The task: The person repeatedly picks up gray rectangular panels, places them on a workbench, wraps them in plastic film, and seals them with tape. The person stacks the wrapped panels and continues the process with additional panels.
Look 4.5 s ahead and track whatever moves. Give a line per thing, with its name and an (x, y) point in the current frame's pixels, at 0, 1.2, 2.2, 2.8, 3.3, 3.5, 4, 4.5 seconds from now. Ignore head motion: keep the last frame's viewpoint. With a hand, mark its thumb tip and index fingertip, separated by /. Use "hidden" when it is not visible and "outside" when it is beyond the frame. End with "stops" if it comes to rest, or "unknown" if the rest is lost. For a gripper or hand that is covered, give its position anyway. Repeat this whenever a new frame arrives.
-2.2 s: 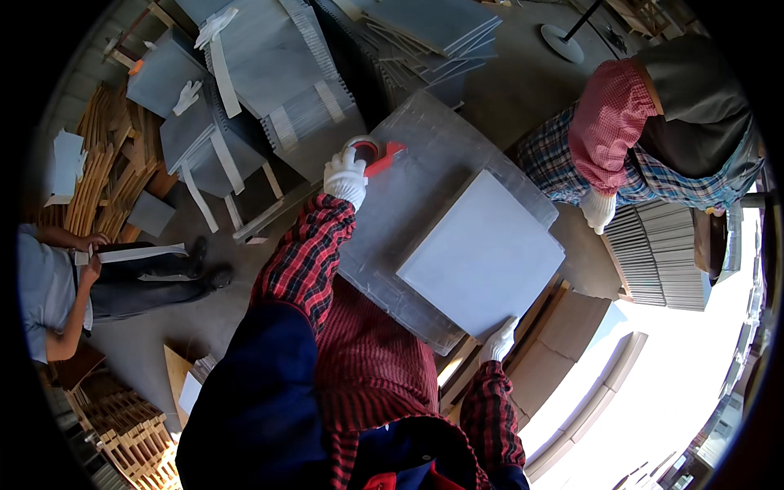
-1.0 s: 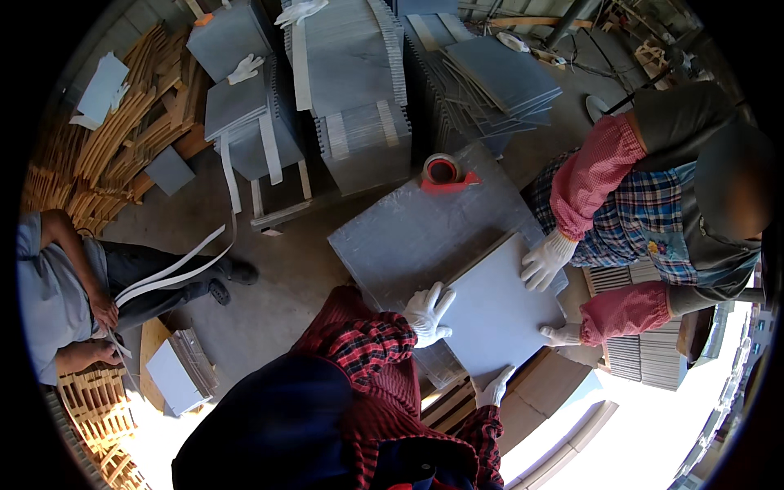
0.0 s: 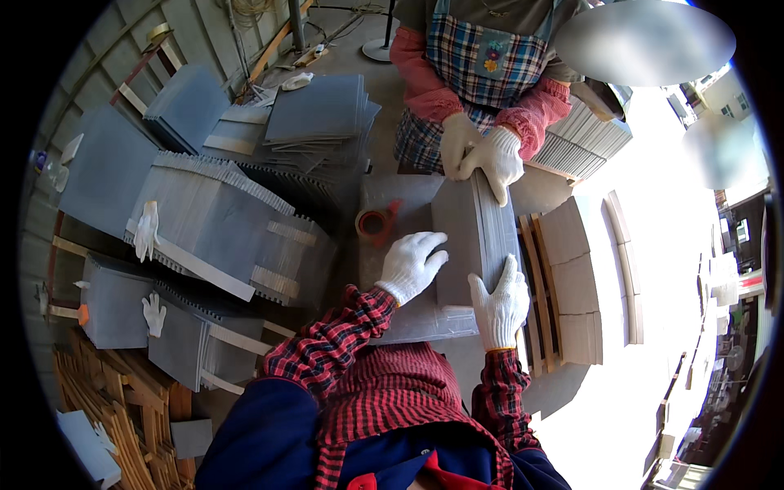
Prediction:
stack of gray panels: (475, 235) (465, 250) (463, 243) (455, 208) (456, 221) (467, 229) (463, 223) (459, 215)
left hand: (445, 257)/(444, 241) (465, 258)/(512, 249) (459, 262)/(512, 249) (457, 262)/(502, 243) (418, 275)/(434, 246) (381, 311)/(386, 292) (372, 370)/(369, 355) (368, 390)/(364, 374)
right hand: (474, 279)/(514, 256) (512, 305)/(499, 286) (512, 295)/(499, 272) (458, 262)/(494, 245) (460, 269)/(493, 245) (466, 271)/(498, 247) (470, 269)/(489, 244) (468, 267)/(484, 242)

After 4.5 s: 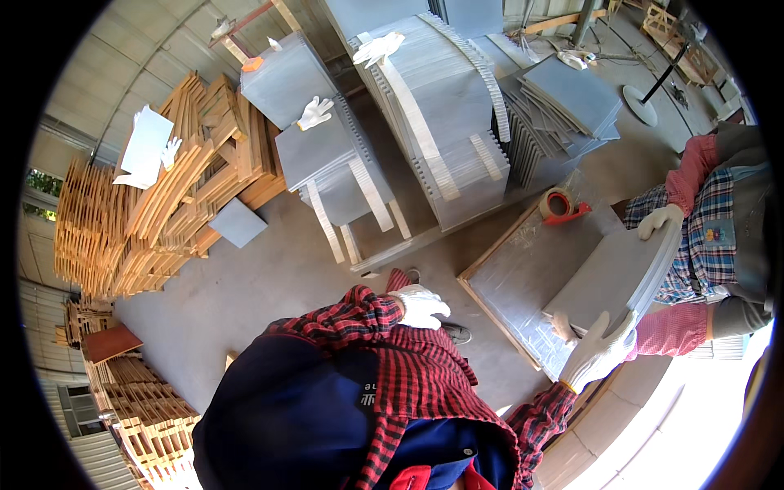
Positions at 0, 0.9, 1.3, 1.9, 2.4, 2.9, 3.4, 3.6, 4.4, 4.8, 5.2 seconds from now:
stack of gray panels: (619, 277) (621, 284) (595, 283) stops
flat white cardboard box: (273, 434) (273, 434) (273, 434) (273, 434) (273, 434) (273, 434) (271, 436) (268, 442) (356, 440) (437, 429) (514, 415)
left hand: (437, 326)/(444, 312) (407, 306)/(423, 299) (401, 342)/(418, 335) (380, 431)/(391, 430) (339, 451)/(347, 448) (296, 439)/(305, 438) (297, 438)/(310, 446) (293, 448)/(305, 445) (358, 421)/(380, 419) (409, 357)/(425, 346) (476, 329)/(488, 319)
right hand: (599, 318)/(624, 313) (593, 315)/(623, 336) (523, 337)/(543, 347) (315, 448)/(314, 445) (296, 339)/(299, 332) (268, 382)/(266, 369) (266, 396)/(268, 381) (256, 398)/(260, 389) (324, 467)/(336, 465) outside (567, 474)/(569, 466)

